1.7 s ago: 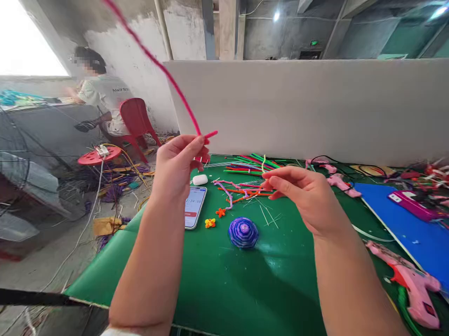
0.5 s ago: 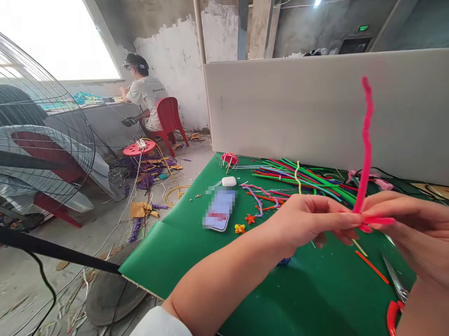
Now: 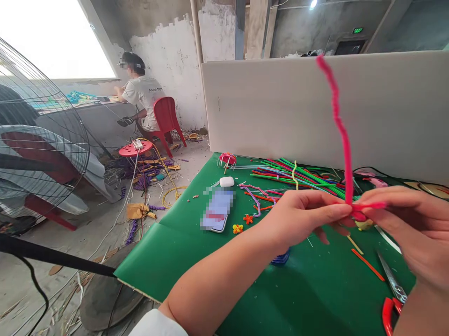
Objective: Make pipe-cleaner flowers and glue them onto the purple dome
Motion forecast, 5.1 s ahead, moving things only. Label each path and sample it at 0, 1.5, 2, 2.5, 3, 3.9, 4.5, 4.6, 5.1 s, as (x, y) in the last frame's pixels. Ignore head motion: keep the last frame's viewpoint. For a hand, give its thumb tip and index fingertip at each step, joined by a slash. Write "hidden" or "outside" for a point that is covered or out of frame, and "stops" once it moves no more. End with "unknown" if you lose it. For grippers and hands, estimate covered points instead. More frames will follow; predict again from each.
pink pipe cleaner: (346, 145) (383, 132) (377, 116) (373, 103) (371, 98) (371, 111) (352, 130) (356, 115) (387, 99)
left hand: (364, 208)/(357, 218) (345, 200)/(341, 208) (347, 198)/(342, 206) (344, 195)/(345, 200) (340, 199)/(342, 205) (346, 198)/(341, 198) (350, 199)/(340, 185) (351, 198)/(341, 183) (348, 192)/(330, 179)
right hand: (365, 207)/(366, 206) (343, 201)/(337, 204) (345, 199)/(346, 195) (350, 198)/(342, 194) (355, 202)/(339, 197) (347, 195)/(339, 194) (356, 196)/(342, 193) stops

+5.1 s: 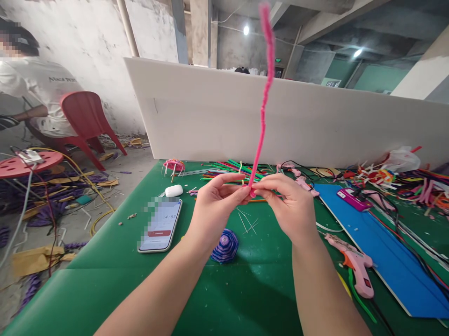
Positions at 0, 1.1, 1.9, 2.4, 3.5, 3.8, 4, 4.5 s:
pink pipe cleaner: (263, 114) (273, 115) (312, 146) (312, 151) (246, 185) (245, 184) (247, 182) (247, 188)
left hand: (252, 187)/(245, 177) (250, 188)/(246, 185) (254, 190)/(249, 171) (253, 188)/(251, 190) stops
right hand: (259, 187)/(251, 189) (256, 187)/(250, 189) (258, 179)/(257, 182) (258, 181)/(255, 181) (257, 184)/(247, 182) (257, 186)/(246, 182) (256, 187)/(247, 182) (253, 186)/(249, 186)

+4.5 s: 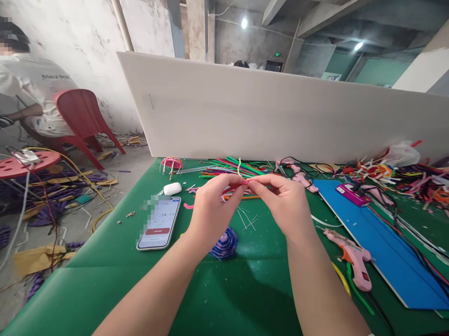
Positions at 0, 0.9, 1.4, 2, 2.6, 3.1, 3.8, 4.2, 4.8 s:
pink pipe cleaner: (244, 184) (235, 197) (233, 199) (242, 190) (236, 195) (249, 191) (244, 198) (247, 193) (254, 191)
left hand: (246, 186)/(248, 185) (245, 183)/(243, 191) (247, 185)/(243, 190) (246, 183)/(243, 189) (244, 194)/(253, 194) (249, 193)/(249, 194) (252, 190)/(249, 194) (249, 188)/(250, 193) (250, 190)/(253, 198)
right hand: (251, 182)/(246, 182) (252, 181)/(247, 180) (251, 185)/(245, 185) (252, 184)/(244, 184) (252, 188)/(248, 187) (254, 188)/(249, 186) (257, 193)/(249, 191) (257, 191)/(248, 186) (266, 184)/(253, 188)

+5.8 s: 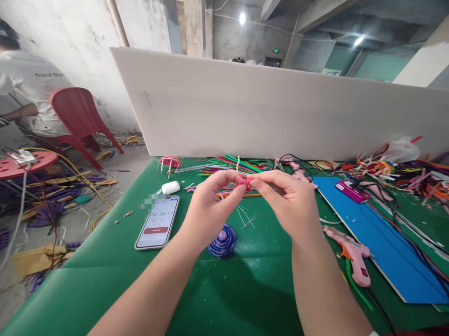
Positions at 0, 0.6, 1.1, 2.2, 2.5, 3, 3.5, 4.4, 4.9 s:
pink pipe cleaner: (246, 182) (244, 187) (243, 185) (249, 225) (248, 227) (248, 227) (249, 228) (248, 224) (247, 222)
left hand: (247, 184)/(247, 184) (245, 187)/(246, 187) (242, 185)/(241, 185) (251, 227)/(249, 232) (249, 225)/(247, 227) (249, 226)/(244, 227) (249, 230)/(243, 226) (246, 228)/(246, 218) (249, 223)/(248, 227)
right hand: (252, 182)/(246, 179) (249, 183)/(244, 181) (247, 179)/(243, 180) (254, 226)/(249, 224) (256, 227)/(251, 227) (257, 224)/(252, 225) (256, 227)/(255, 232) (253, 223)/(250, 226) (260, 215)/(249, 220)

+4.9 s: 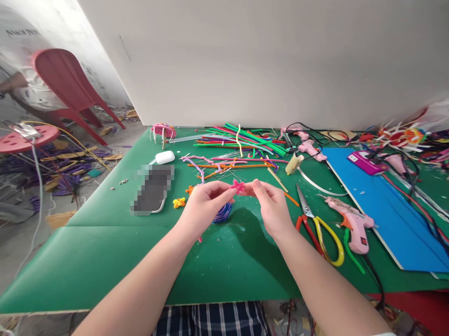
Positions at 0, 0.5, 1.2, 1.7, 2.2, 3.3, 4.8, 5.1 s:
pink pipe cleaner: (237, 189) (227, 217) (224, 217) (239, 191) (236, 189) (243, 200) (233, 196) (235, 197)
left hand: (239, 189)/(238, 194) (239, 188)/(239, 194) (243, 195)/(245, 186) (233, 193)/(242, 191) (232, 193)/(236, 192) (241, 197)/(239, 196) (241, 199)/(227, 187) (243, 201)/(228, 190)
right hand: (252, 181)/(239, 187) (243, 187)/(241, 192) (242, 187)/(238, 189) (240, 194)/(239, 192) (244, 190)/(246, 190) (245, 200)/(244, 199) stops

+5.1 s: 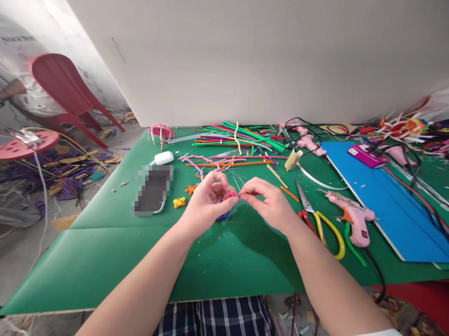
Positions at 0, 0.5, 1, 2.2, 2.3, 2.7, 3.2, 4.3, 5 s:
pink pipe cleaner: (232, 195) (232, 189) (233, 188) (217, 167) (236, 169) (227, 165) (222, 168) (232, 218) hidden
left hand: (241, 199)/(225, 188) (237, 190)/(224, 182) (236, 190)/(229, 182) (238, 194)/(238, 189) (238, 194)/(238, 189) (240, 195)/(238, 191) (239, 193)/(232, 188) (221, 224)/(225, 222) unknown
right hand: (242, 196)/(240, 200) (244, 192)/(237, 190) (244, 192)/(238, 190) (243, 191)/(238, 184) (242, 191)/(238, 181) (244, 190)/(236, 187) (244, 190)/(236, 187) (240, 216)/(237, 223) unknown

